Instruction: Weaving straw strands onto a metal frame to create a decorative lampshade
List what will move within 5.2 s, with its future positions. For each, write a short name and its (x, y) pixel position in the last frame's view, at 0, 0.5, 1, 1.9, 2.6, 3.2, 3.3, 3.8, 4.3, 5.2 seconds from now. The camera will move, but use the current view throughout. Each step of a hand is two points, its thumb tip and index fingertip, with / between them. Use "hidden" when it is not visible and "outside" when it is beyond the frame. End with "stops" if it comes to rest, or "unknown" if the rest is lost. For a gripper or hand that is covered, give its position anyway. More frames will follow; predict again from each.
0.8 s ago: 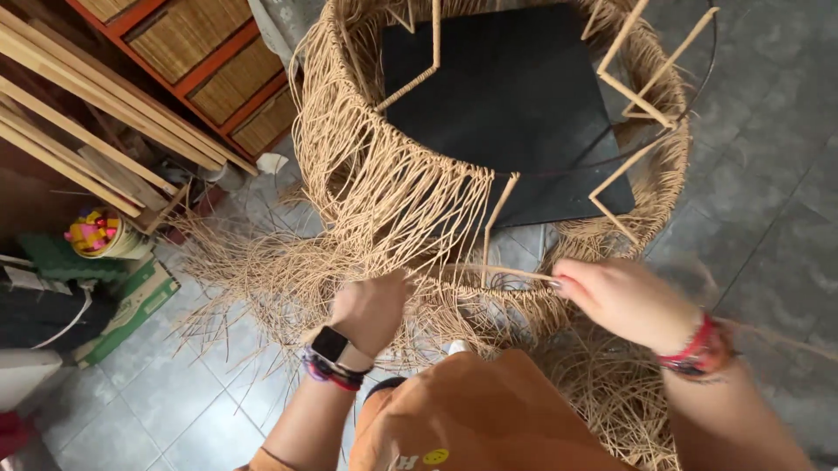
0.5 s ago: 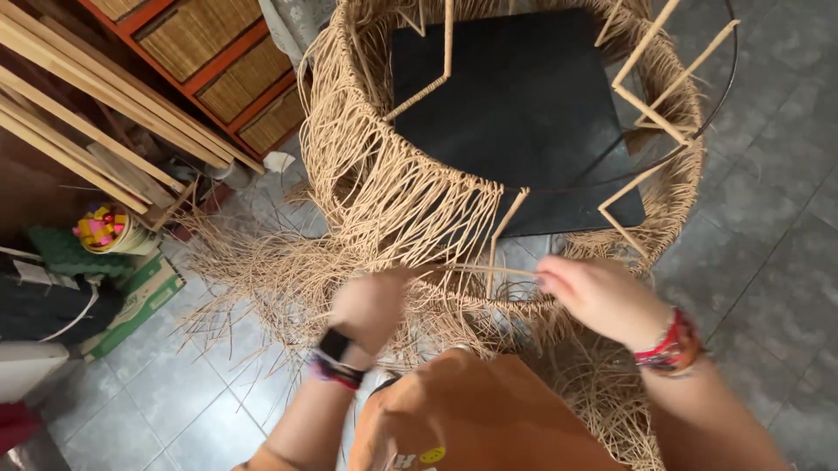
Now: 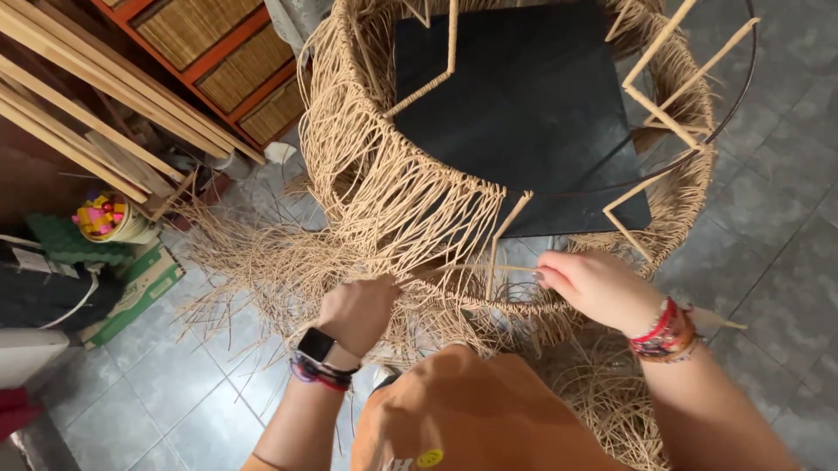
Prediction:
long tan straw strand: (474, 267) (485, 274) (481, 269) (506, 205) (527, 230) (511, 233) (514, 234) (510, 241) (506, 238) (501, 234)
left hand: (418, 292)/(401, 295) (413, 279)/(422, 271) (395, 273)/(406, 266) (514, 235)/(504, 227) (522, 223)/(520, 223) (514, 261)/(511, 253) (519, 267)/(515, 266) (523, 301)/(528, 302) (526, 296)/(529, 315) (516, 304)/(518, 306)
right hand: (541, 275)/(528, 265) (565, 279)/(541, 260) (579, 282)/(558, 270) (515, 192)/(517, 194) (528, 261)/(530, 250) (526, 247)/(516, 248) (528, 248)/(522, 243) (520, 238)/(519, 239) (516, 245)/(512, 239) (508, 238)/(503, 232)

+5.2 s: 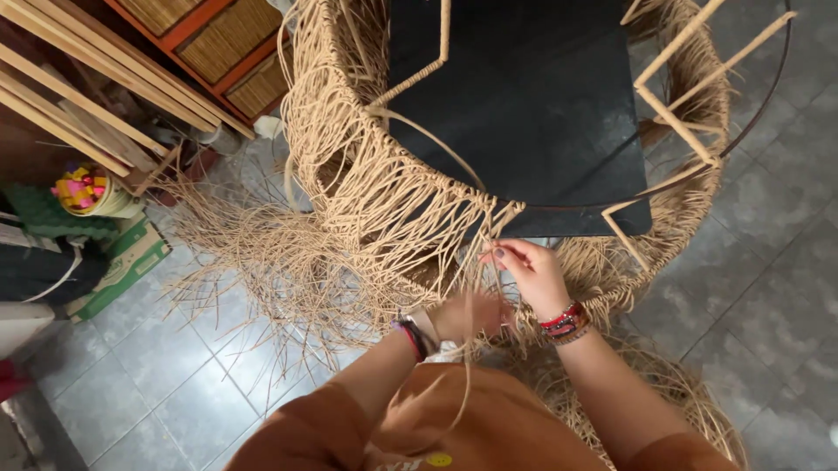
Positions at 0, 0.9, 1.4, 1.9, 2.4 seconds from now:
left hand: (501, 321)/(504, 322) (486, 327)/(486, 343) (486, 301)/(489, 309) (474, 318)/(476, 322) (486, 252)/(492, 246)
right hand: (496, 252)/(492, 245) (493, 254)/(486, 246) (496, 256)/(490, 245) (490, 255)/(486, 244) (500, 254)/(490, 264)

